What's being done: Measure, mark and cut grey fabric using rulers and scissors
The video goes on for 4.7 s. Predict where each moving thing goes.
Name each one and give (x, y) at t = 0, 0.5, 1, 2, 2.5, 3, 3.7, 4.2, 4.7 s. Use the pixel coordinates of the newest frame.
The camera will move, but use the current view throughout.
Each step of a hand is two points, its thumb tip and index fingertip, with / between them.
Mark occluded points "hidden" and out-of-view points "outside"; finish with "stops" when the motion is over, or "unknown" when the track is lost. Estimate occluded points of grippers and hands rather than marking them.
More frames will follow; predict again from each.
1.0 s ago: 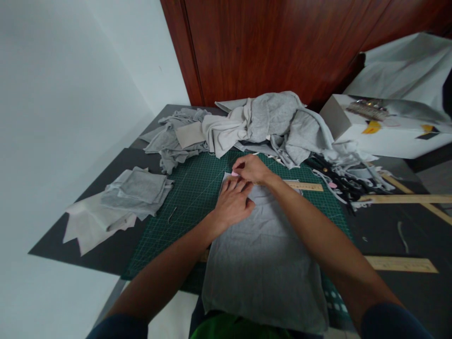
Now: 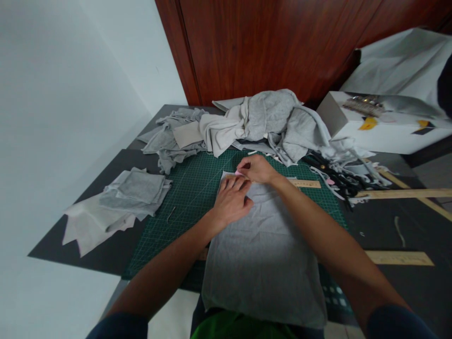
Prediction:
pink tailor's chalk: (238, 173) (243, 173) (250, 174) (263, 174) (271, 175) (276, 175) (276, 174) (287, 174) (294, 174)
left hand: (248, 198)/(252, 183) (248, 198)/(253, 183) (248, 197)/(252, 183) (248, 197)/(252, 182) (249, 196)/(252, 183) (255, 196)/(255, 183) (276, 194)/(272, 182) (275, 194)/(272, 183) (272, 194)/(272, 182)
right hand: (239, 172)/(238, 173) (245, 172)/(243, 173) (252, 173)/(250, 174) (264, 174)/(263, 175) (271, 174)/(270, 176) (276, 174)/(276, 175) (277, 173)/(275, 175) (286, 174)/(283, 175) (295, 174)/(291, 175)

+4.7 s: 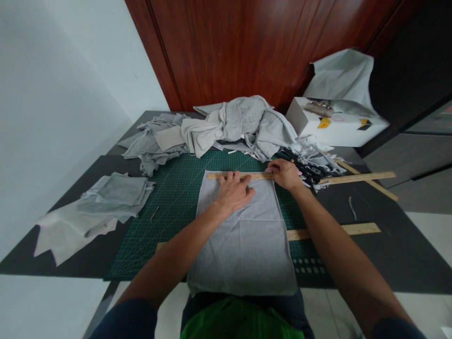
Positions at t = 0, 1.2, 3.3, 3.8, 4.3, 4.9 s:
pink tailor's chalk: (268, 169) (289, 184) hidden hidden (292, 184) (292, 184)
short wooden ruler: (249, 176) (250, 175) (285, 151) (274, 170) (286, 193) (285, 193)
left hand: (250, 189)/(250, 178) (247, 187)/(248, 176) (233, 186)/(230, 177) stops
right hand: (269, 169)/(266, 170) (289, 183)/(290, 181) (291, 184)/(293, 174) (293, 197)/(290, 189) (300, 204)/(301, 203) (290, 164)/(289, 160)

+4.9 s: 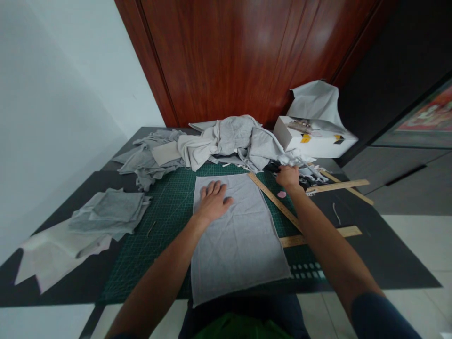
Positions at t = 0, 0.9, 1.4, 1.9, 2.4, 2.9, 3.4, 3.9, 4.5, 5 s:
grey rectangular fabric piece: (234, 231) (234, 231) (234, 231) (234, 231) (234, 231) (228, 218) (219, 206) (217, 202) (238, 198) (244, 202)
short wooden ruler: (276, 202) (276, 202) (276, 202) (284, 206) (292, 209) (297, 213) stops
black tailor's scissors: (290, 174) (296, 175) (265, 182) (258, 191) (263, 190) (270, 188) (271, 188) (276, 187) (282, 185) (266, 198)
left hand: (230, 198)/(227, 186) (227, 193)/(227, 185) (228, 190)/(231, 188) (230, 197)/(231, 188) (232, 201)/(232, 190) (234, 204)/(235, 190) (234, 199)/(231, 185) (236, 200)/(235, 185) (233, 203)/(239, 191) (240, 208)/(238, 193)
right hand: (281, 175)/(279, 171) (288, 175)/(284, 173) (265, 184)/(260, 185) (256, 192)/(253, 184) (262, 194)/(260, 185) (269, 188)/(267, 183) (267, 190)/(266, 185) unknown

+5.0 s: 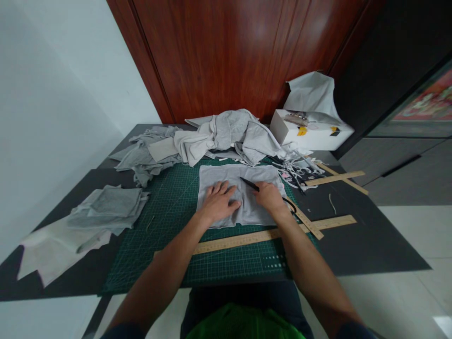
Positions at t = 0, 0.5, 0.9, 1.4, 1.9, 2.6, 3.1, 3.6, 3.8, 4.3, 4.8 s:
black tailor's scissors: (263, 190) (257, 191) (256, 186) (232, 190) (227, 188) (226, 181) (221, 182) (222, 184) (227, 183) (253, 176) (244, 174)
left hand: (237, 201)/(235, 186) (234, 203)/(229, 186) (232, 188)/(231, 190) (222, 177)/(223, 186) (217, 177)/(218, 184) (213, 170)/(213, 179) (219, 175)/(218, 180) (220, 175)/(220, 181) (222, 174)/(225, 180) (227, 198)/(225, 186) (234, 199)/(227, 183)
right hand: (256, 191)/(255, 186) (251, 193)/(249, 188) (251, 187)/(249, 183) (237, 192)/(231, 186) (242, 198)/(238, 188) (250, 182)/(246, 180) (242, 188)/(239, 183) (240, 201)/(232, 184) (245, 200)/(236, 179) (265, 196)/(263, 185) (260, 195)/(254, 178)

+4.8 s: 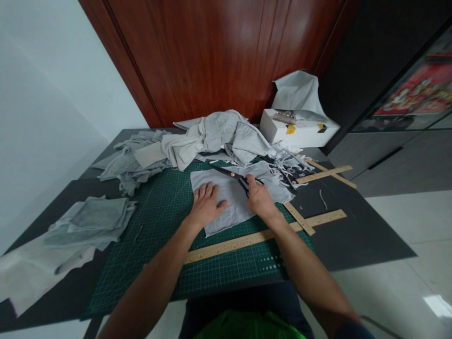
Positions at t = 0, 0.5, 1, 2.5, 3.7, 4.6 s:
black tailor's scissors: (235, 176) (241, 176) (242, 179) (253, 197) (249, 211) (257, 203)
left hand: (226, 202)/(219, 187) (222, 194)/(222, 191) (233, 188)/(233, 179) (235, 204)/(232, 189) (230, 226)/(230, 226) (228, 200)/(227, 183)
right hand: (253, 197)/(245, 179) (254, 194)/(249, 180) (242, 193)/(243, 191) (254, 198)/(260, 206) (251, 219)/(259, 223) (258, 207)/(265, 218)

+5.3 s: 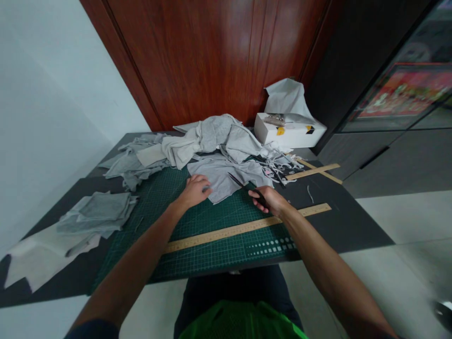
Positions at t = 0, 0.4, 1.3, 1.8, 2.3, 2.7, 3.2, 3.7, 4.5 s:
black tailor's scissors: (246, 188) (235, 205) (228, 217) (227, 218) (226, 217) (227, 218) (226, 218) (223, 215) (220, 213)
left hand: (210, 190)/(211, 187) (213, 206)/(214, 208) (210, 207)/(212, 212) (210, 208)/(212, 213) (210, 208)/(212, 213) (210, 208)/(212, 214) (210, 210)/(212, 215) stops
right hand: (247, 192)/(253, 199) (238, 208)/(246, 214) (231, 223)/(240, 238) (229, 223)/(239, 234) (228, 225)/(238, 234) (229, 227)/(239, 233) (231, 230)/(240, 232) (227, 226)/(235, 229) (223, 223)/(230, 224)

